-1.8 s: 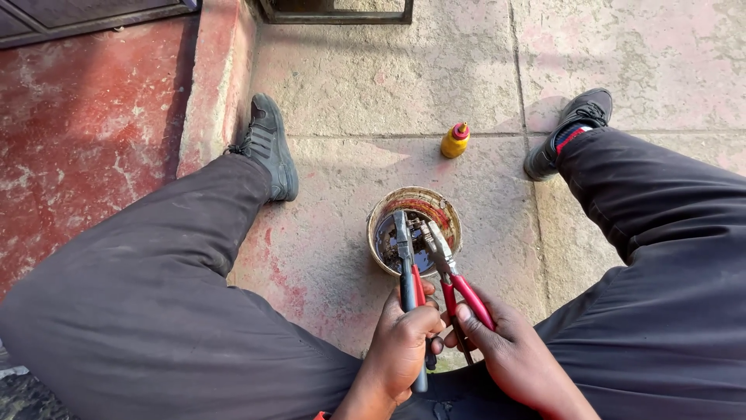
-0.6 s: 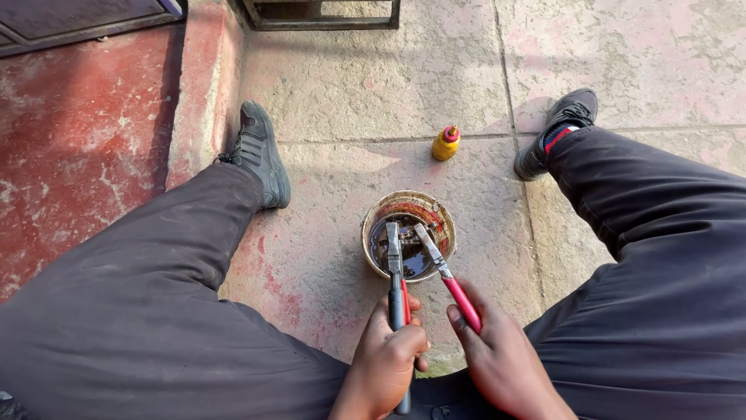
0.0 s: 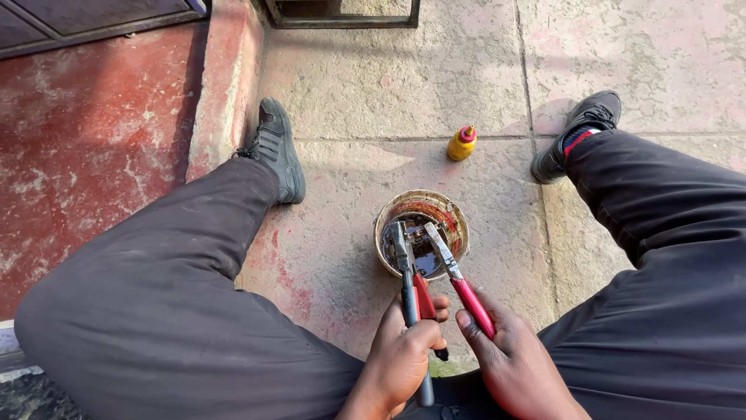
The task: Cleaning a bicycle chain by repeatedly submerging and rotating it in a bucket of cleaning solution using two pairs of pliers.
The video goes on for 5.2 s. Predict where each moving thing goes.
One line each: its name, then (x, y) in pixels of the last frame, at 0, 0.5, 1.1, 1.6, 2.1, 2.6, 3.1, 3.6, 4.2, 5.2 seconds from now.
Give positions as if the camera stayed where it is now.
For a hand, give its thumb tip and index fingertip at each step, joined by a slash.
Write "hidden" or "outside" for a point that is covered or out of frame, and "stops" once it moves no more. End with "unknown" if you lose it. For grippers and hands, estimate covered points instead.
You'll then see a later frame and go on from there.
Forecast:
black and red handled pliers: (410, 289) (411, 287) (417, 290) (429, 292) (431, 296) (415, 290) (415, 290) (418, 288) (413, 289) (415, 294)
red handled pliers: (457, 281) (457, 281) (471, 274) (466, 274) (464, 277) (447, 283) (448, 286) (451, 282) (451, 285) (449, 289)
short piece of bicycle chain: (414, 232) (416, 232) (447, 221) (442, 221) (440, 225) (418, 236) (418, 237) (420, 232) (420, 233) (415, 236)
left hand: (439, 335)/(434, 286) (437, 335)/(440, 288) (437, 332)/(434, 285) (456, 344)/(454, 294) (459, 348)/(460, 306) (444, 333)/(443, 303) (443, 328)/(442, 288) (443, 329)/(445, 287) (436, 332)/(448, 312) (443, 334)/(444, 305)
right hand: (455, 313)/(449, 283) (457, 317)/(461, 272) (468, 307)/(475, 264) (465, 308)/(473, 265) (463, 312)/(470, 266) (449, 320)/(447, 279) (449, 318)/(443, 284) (454, 315)/(436, 306) (455, 316)/(442, 321) (450, 319)/(436, 289)

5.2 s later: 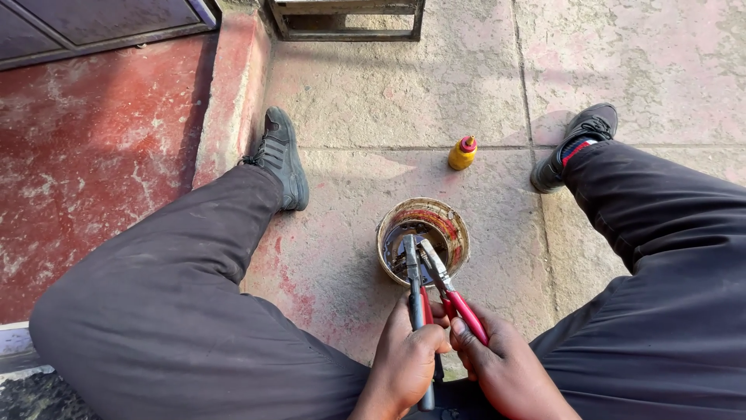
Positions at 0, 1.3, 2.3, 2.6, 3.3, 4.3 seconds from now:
left hand: (444, 338)/(444, 310) (435, 333)/(431, 280) (425, 346)/(444, 284) (423, 341)/(433, 281) (436, 343)/(441, 298) (438, 346)/(443, 302)
right hand: (450, 324)/(437, 294) (458, 320)/(434, 318) (476, 324)/(435, 302) (470, 322)/(451, 299) (461, 317)/(461, 339) (462, 325)/(448, 334)

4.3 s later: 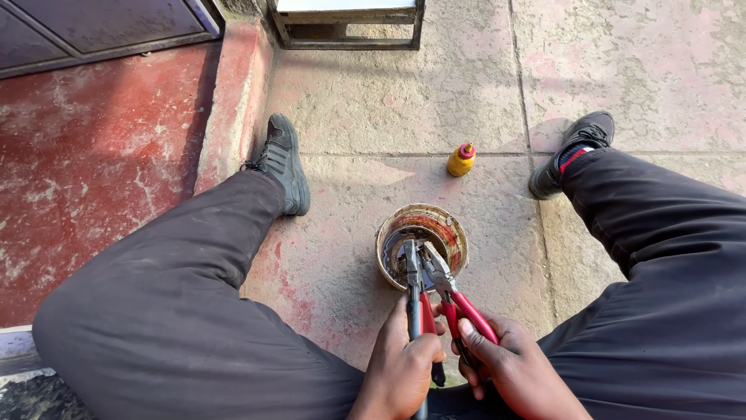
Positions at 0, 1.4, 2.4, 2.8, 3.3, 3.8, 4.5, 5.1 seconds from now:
black and red handled pliers: (416, 306) (424, 301) (422, 291) (425, 290) (421, 292) stops
short piece of bicycle chain: (418, 246) (426, 246) (424, 241) (430, 240) (429, 236) (434, 236) (424, 241) (426, 248)
left hand: (436, 350)/(441, 307) (444, 340)/(443, 286) (438, 321)/(407, 277) (437, 321)/(419, 278) (439, 325)/(430, 301) (440, 326)/(430, 278) (438, 321)/(415, 277) (439, 330)/(403, 282)
right hand: (460, 329)/(447, 338) (453, 330)/(444, 307) (461, 330)/(467, 286) (462, 326)/(475, 281) (465, 327)/(478, 282) (461, 315)/(457, 284) (455, 320)/(464, 271) (455, 332)/(465, 291)

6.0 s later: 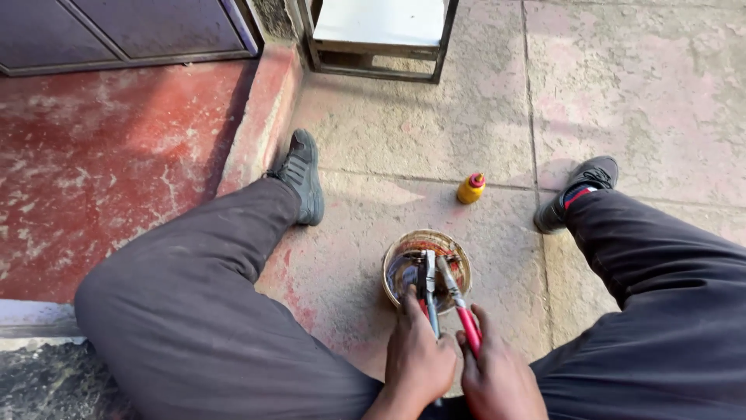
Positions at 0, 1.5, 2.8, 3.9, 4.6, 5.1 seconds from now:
black and red handled pliers: (429, 306) (426, 308) (420, 305) (422, 307) (419, 305) (416, 297)
red handled pliers: (462, 308) (457, 297) (452, 296) (446, 298) (457, 300) (537, 204)
short piece of bicycle chain: (434, 255) (432, 253) (427, 252) (427, 255) (426, 254) (417, 248)
left hand: (443, 335)/(409, 286) (448, 345)/(443, 299) (440, 345)/(447, 302) (441, 344)/(440, 319) (434, 340)/(437, 314) (434, 325)/(437, 300)
right hand: (461, 341)/(473, 306) (466, 337)/(442, 321) (462, 338)/(440, 322) (458, 340)/(433, 324) (472, 345)/(448, 345) (538, 222)/(554, 238)

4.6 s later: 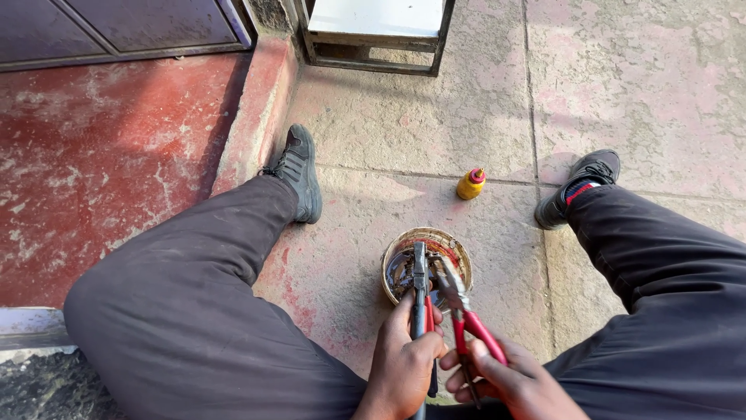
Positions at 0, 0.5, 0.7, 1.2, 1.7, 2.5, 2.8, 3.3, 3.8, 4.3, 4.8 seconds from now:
black and red handled pliers: (421, 308) (417, 299) (411, 296) (413, 291) (415, 286) (419, 309) (425, 315) (422, 311) (425, 315) (420, 311) (419, 307)
red handled pliers: (463, 313) (542, 203) (510, 233) (498, 253) stops
yellow squeeze bottle with red cap: (470, 184) (470, 184) (470, 184) (468, 176) (475, 172) (468, 311) (473, 320) (471, 318) (472, 318) (496, 264) (502, 252)
left hand: (436, 344)/(439, 317) (436, 328)/(439, 301) (424, 326)/(431, 285) unknown
right hand: (475, 348)/(451, 347) (540, 219)/(556, 235) (518, 261)/(524, 262) (466, 197)/(483, 183) (467, 182)/(480, 174) (466, 335)/(462, 294) (472, 349)/(461, 300) (488, 298)/(486, 290) (509, 327)/(482, 256) (494, 303)/(501, 246) (499, 273)/(503, 221)

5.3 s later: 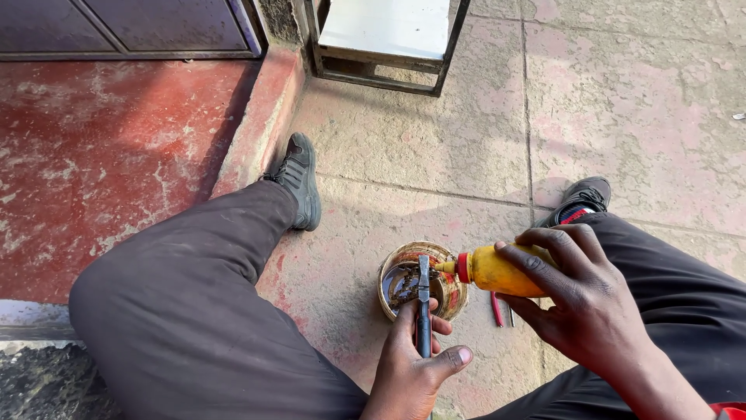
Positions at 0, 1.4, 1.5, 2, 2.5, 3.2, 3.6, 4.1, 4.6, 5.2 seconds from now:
black and red handled pliers: (424, 320) (427, 322) (425, 321) (424, 319) (415, 307) (424, 311) (420, 312) (421, 328) (404, 318) (417, 323)
red handled pliers: (499, 306) (499, 306) (499, 306) (499, 306) (499, 306) (500, 265) (497, 268) (545, 228) (465, 328) (472, 329)
yellow squeeze bottle with red cap: (504, 270) (503, 271) (506, 267) (494, 219) (468, 227) stops
short piece of bicycle chain: (427, 272) (430, 273) (429, 272) (427, 273) (417, 265) (425, 269) (418, 270) (419, 279) (404, 269) (427, 274)
left hand: (467, 353)/(439, 306) (469, 354)/(442, 308) (469, 354)/(441, 308) (459, 350)/(443, 308) (445, 343)/(426, 299) (458, 346)/(437, 302) (452, 341)/(436, 308) (454, 354)/(437, 314) (424, 348)/(412, 309) (442, 354)/(434, 310)
right hand: (498, 290)/(499, 248) (504, 285)/(495, 251) (502, 291)/(502, 244) (491, 237)/(493, 206) (460, 239)/(472, 225) (477, 256)/(492, 250) (498, 272)/(505, 284) (541, 243)/(532, 245) (460, 363)/(442, 362) (456, 359)/(438, 357)

